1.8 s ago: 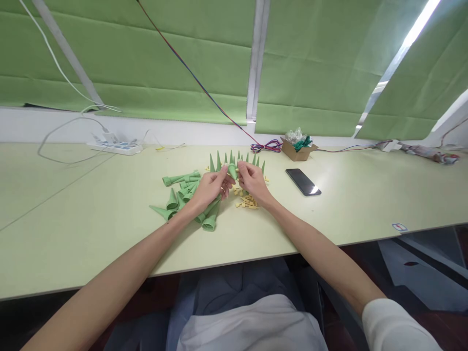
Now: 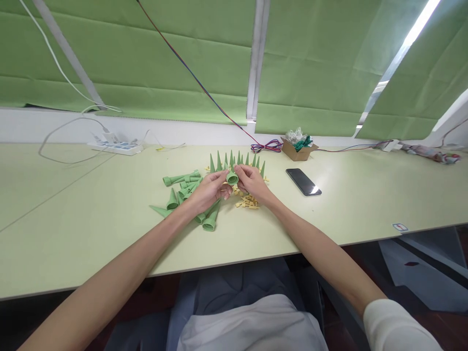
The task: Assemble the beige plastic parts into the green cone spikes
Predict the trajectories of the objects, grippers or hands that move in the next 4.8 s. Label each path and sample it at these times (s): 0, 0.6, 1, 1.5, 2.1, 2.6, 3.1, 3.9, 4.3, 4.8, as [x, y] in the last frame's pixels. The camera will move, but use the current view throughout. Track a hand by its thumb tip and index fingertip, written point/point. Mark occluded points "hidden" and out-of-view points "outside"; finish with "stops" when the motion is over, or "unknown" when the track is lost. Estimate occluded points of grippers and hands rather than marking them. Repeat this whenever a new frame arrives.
green cone spike: [232, 177] [233, 177] [232, 176] [227, 179] [227, 180] [227, 180] [227, 180] [227, 181] [227, 180] [222, 174]
left hand: [235, 170]/[233, 179] [238, 178]/[230, 186] [235, 174]/[232, 174] [229, 168]/[232, 176] [229, 170]/[233, 179] [231, 171]/[234, 180] [231, 172]/[229, 187] [230, 171]/[227, 186] [230, 172]/[226, 187] [228, 169]/[224, 180]
right hand: [234, 165]/[240, 179] [233, 167]/[246, 183] [233, 165]/[244, 182] [227, 179]/[242, 186] [228, 185]/[240, 190] [228, 188]/[239, 191] [228, 188]/[238, 192] [224, 187]/[237, 192] [225, 187]/[237, 192] [224, 182]/[239, 189]

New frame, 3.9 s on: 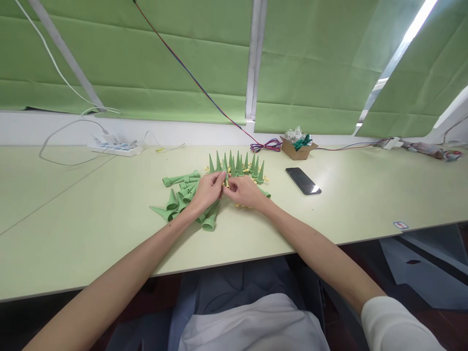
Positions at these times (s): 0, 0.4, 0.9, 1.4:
left hand: [229, 172]/[227, 186] [229, 172]/[225, 187] [227, 169]/[224, 181] [235, 183]/[228, 181]
right hand: [223, 187]/[236, 192] [224, 188]/[236, 192] [223, 182]/[238, 189] [237, 174]/[236, 178]

